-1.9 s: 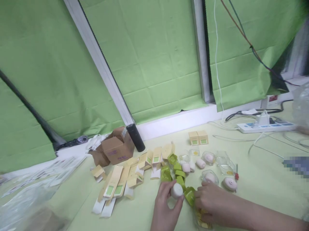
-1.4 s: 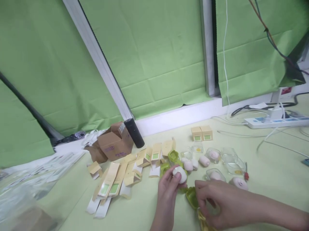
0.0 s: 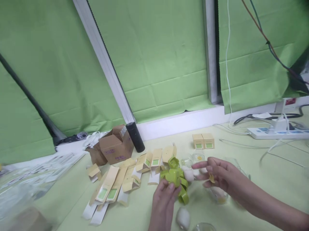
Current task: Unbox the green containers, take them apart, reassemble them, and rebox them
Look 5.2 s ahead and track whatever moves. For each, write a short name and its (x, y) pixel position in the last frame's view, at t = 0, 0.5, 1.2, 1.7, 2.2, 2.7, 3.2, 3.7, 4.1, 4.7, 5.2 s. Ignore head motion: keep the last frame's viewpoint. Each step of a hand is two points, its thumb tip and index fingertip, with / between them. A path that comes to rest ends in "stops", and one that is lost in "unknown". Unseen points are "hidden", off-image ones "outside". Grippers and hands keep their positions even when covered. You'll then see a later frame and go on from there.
white egg-shaped toy: (183, 218) (183, 218) (183, 218) (183, 218) (183, 218) (183, 218) (183, 218) (183, 218) (182, 221) (175, 174) (172, 191)
green container base: (173, 178) (169, 182) (173, 182) (173, 178) (177, 182) (175, 188) (176, 192) (171, 184) (159, 175) (168, 185) (170, 199)
small yellow loop: (211, 178) (172, 177) hidden hidden hidden (174, 188) hidden hidden hidden hidden hidden
left hand: (172, 184)/(174, 183) (176, 196)/(164, 168) (173, 189)/(175, 180) (170, 187)/(172, 176) (171, 187)/(177, 184) (177, 192)/(173, 191) (170, 188)/(170, 190) (160, 180)/(167, 177) (153, 178)/(156, 175) (164, 179)/(170, 176) (168, 187)/(178, 193)
right hand: (202, 165)/(214, 178) (173, 179)/(174, 181) (175, 183)/(173, 190) (176, 180)/(173, 188) (182, 179)/(182, 187) (183, 194)/(175, 182) (176, 202)/(167, 187) (178, 194)/(168, 176) (189, 223)/(180, 219) (173, 186)/(169, 170) (174, 200)/(162, 185)

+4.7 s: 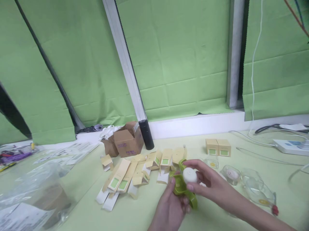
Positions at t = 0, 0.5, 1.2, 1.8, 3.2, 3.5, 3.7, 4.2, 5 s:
white egg-shaped toy: (190, 175) (185, 191) (189, 204) (187, 202) (276, 153) (292, 168) (278, 169) (206, 168) hidden
green container base: (180, 185) (182, 199) (182, 206) (186, 204) (280, 162) (294, 178) (284, 179) (214, 165) (181, 222)
clear plastic cover: (197, 166) (197, 166) (197, 166) (197, 166) hidden (201, 161) (201, 158) (169, 199) (173, 221)
left hand: (176, 178)/(182, 176) (181, 187)/(191, 195) (184, 197)/(193, 202) (183, 189)/(195, 196) (213, 172)/(216, 166) (209, 160)/(205, 154) (206, 156)/(199, 149) (178, 223)/(170, 191) (180, 224)/(170, 205)
right hand: (188, 187)/(183, 170) (188, 201)/(175, 183) (188, 212)/(179, 205) (191, 214)/(177, 185) (287, 157)/(266, 154) (301, 170)/(281, 168) (292, 171)/(265, 170) (210, 166)/(204, 156) outside/(171, 224)

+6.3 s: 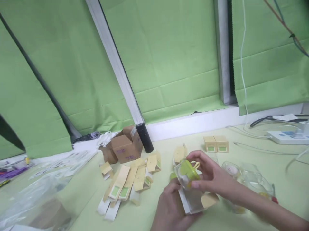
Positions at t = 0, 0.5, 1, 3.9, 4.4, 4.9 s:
clear plastic cover: (182, 176) (176, 192) (170, 209) hidden hidden hidden
tan product box with green label: (190, 198) (184, 192) (167, 185) (250, 122) (241, 143) (241, 143)
pale pink egg-shaped toy: (201, 183) (201, 183) (201, 183) (201, 183) (201, 183) (222, 189)
left hand: (198, 213)/(182, 186) (185, 181)/(183, 174) (158, 174)/(165, 171) unknown
right hand: (192, 184)/(187, 162) (182, 175)/(179, 174) outside/(168, 205) (240, 122)/(239, 117) (215, 162)/(211, 160) (227, 195)/(219, 187)

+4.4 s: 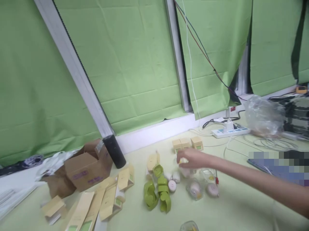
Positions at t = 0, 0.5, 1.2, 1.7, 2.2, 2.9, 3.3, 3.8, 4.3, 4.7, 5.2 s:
pale pink egg-shaped toy: (172, 185) (188, 186) hidden hidden (197, 183) (199, 197) (199, 196) (198, 194) (198, 192) (198, 194) (203, 198)
green container base: (165, 203) (165, 203) (174, 190) (171, 186) (174, 187) (183, 196) (183, 195) (183, 199) (186, 194) (185, 198) (192, 205)
small yellow loop: hidden hidden hidden hidden (187, 179) (182, 193) hidden hidden hidden hidden (181, 206)
right hand: (182, 164)/(179, 162) (191, 190)/(186, 185) outside (188, 222)/(190, 225) (184, 183)/(186, 184) (188, 191)/(182, 193) (188, 194)/(184, 197) (189, 195)/(189, 203) (191, 190)/(190, 199) (190, 197)/(189, 201) (198, 222)/(195, 202)

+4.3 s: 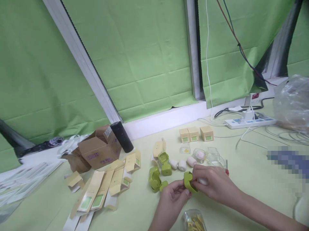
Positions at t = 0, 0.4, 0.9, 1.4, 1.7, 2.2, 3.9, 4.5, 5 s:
pale pink egg-shaped toy: (203, 182) (203, 183) (209, 187) (210, 191) (211, 190) (206, 185) (190, 200) (189, 198) (183, 194)
green container base: (190, 182) (189, 186) (197, 194) (195, 197) (197, 195) (191, 186) (183, 199) (182, 199) (183, 189)
small yellow loop: hidden hidden (184, 195) (187, 192) (188, 190) (191, 187) hidden hidden hidden
left hand: (193, 191)/(192, 186) (184, 192)/(186, 192) (185, 197)/(180, 198) (189, 194)/(184, 194) (186, 194)/(182, 194) (181, 181)/(187, 179) unknown
right hand: (195, 179)/(194, 187) (193, 186)/(192, 190) (202, 212)/(199, 193) (202, 206)/(201, 194) (204, 207)/(204, 193) (202, 195)/(188, 176) (192, 211)/(179, 193) (195, 210)/(182, 190) (198, 198)/(192, 197)

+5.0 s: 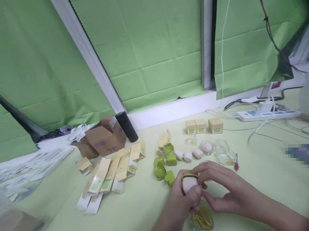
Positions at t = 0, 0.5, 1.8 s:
green container base: (189, 180) (192, 182) (197, 179)
left hand: (200, 185)/(195, 177) (205, 187)/(198, 183) (183, 163)/(199, 175)
right hand: (206, 190)/(199, 189) (211, 194)/(207, 195) (198, 197)/(190, 171)

